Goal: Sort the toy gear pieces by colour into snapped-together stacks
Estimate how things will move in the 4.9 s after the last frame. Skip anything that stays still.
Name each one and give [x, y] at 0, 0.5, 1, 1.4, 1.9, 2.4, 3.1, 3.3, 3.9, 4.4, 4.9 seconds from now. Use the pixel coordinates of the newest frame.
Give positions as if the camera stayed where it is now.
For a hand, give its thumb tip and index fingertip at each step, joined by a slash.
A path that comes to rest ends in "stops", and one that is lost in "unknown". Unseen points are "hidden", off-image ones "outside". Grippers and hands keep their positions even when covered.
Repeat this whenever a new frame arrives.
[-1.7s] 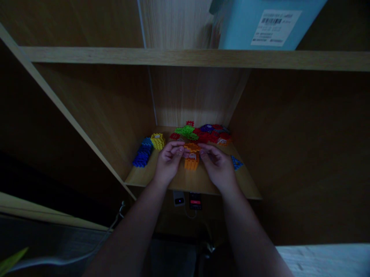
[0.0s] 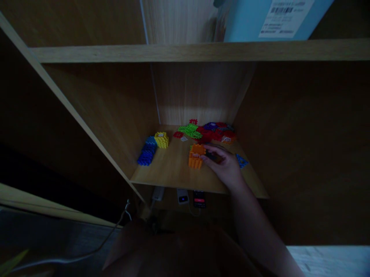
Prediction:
right hand: [202, 156]/[202, 147] [202, 158]/[203, 149] [201, 160]/[201, 150] [201, 161]/[201, 151] [201, 161]/[201, 152] [209, 153]/[206, 149] [224, 147]/[225, 141] [224, 149]/[225, 142] [219, 153]/[221, 151] [220, 151]/[226, 151] [226, 156]/[219, 152]

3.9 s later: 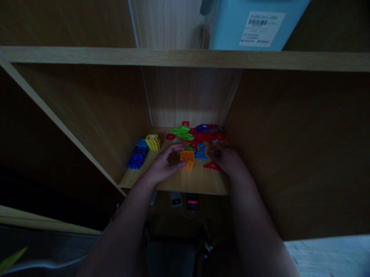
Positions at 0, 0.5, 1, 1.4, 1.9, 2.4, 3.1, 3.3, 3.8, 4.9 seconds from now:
orange gear piece with white window: [210, 152] [210, 153] [210, 153] [210, 153] [201, 144] [189, 151] [188, 155] stops
right hand: [210, 154]/[213, 152] [211, 153]/[217, 153] [217, 158]/[210, 154] [214, 156]/[213, 154] [203, 151]/[211, 143] [192, 158]/[197, 149] [192, 161]/[195, 152] [192, 161]/[194, 152] [192, 162]/[194, 152] [218, 142]/[220, 139]

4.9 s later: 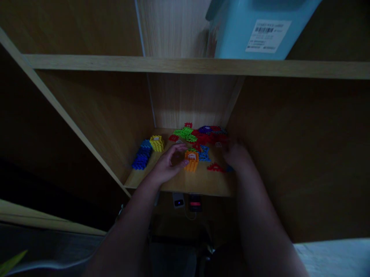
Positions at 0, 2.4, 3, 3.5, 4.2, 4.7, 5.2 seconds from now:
orange gear piece with white window: hidden hidden hidden hidden hidden [214, 149] [217, 140]
left hand: [188, 162]/[186, 146] [183, 154]/[182, 148] [183, 154]/[182, 148] [183, 154]/[182, 148] [183, 153]/[182, 148] stops

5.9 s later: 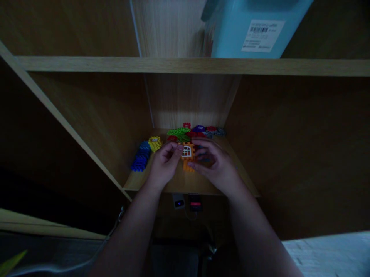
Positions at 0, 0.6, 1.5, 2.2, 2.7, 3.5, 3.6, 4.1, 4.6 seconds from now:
orange gear piece with white window: hidden hidden hidden hidden hidden [212, 153] [213, 151] [189, 155] [188, 150]
left hand: [185, 146]/[183, 154] [183, 145]/[185, 152] [193, 165]/[184, 146] [191, 164]/[185, 145] [190, 164]/[185, 145] [189, 160]/[185, 146] [188, 158]/[184, 146] [186, 148]/[185, 146] [186, 149]/[178, 151]
right hand: [189, 164]/[192, 144] [190, 161]/[191, 152] [194, 160]/[195, 155] [194, 162]/[195, 157] [201, 157]/[200, 154] [214, 157]/[215, 154] [215, 154]/[216, 152] [196, 163]/[195, 154] [191, 160]/[189, 152]

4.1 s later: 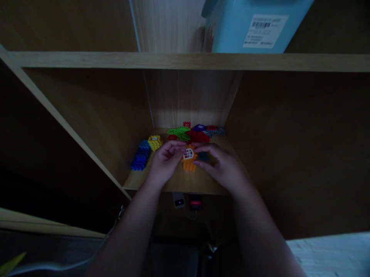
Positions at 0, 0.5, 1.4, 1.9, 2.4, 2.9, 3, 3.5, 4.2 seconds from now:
left hand: [186, 148]/[185, 145] [185, 148]/[177, 150] [192, 164]/[185, 145] [191, 163]/[185, 145] [191, 163]/[185, 145] [189, 158]/[183, 145] [188, 157]/[183, 145] [186, 154]/[182, 145] [186, 155]/[182, 147]
right hand: [195, 162]/[195, 153] [190, 159]/[189, 151] [195, 158]/[197, 155] [195, 160]/[196, 156] [202, 154]/[202, 152] [216, 154]/[219, 151] [215, 154]/[218, 152] [218, 154]/[217, 155] [215, 156]/[216, 156]

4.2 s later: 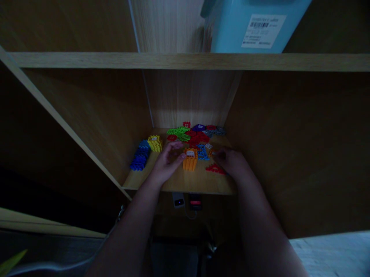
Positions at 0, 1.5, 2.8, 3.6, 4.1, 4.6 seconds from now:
orange gear piece with white window: [210, 152] [190, 153] stops
left hand: [186, 155]/[182, 146] [190, 162]/[185, 145] [181, 155]/[179, 143] [186, 170]/[186, 153] stops
right hand: [215, 155]/[216, 156] [194, 159]/[196, 151] [198, 170]/[198, 150] [196, 171]/[193, 155] stops

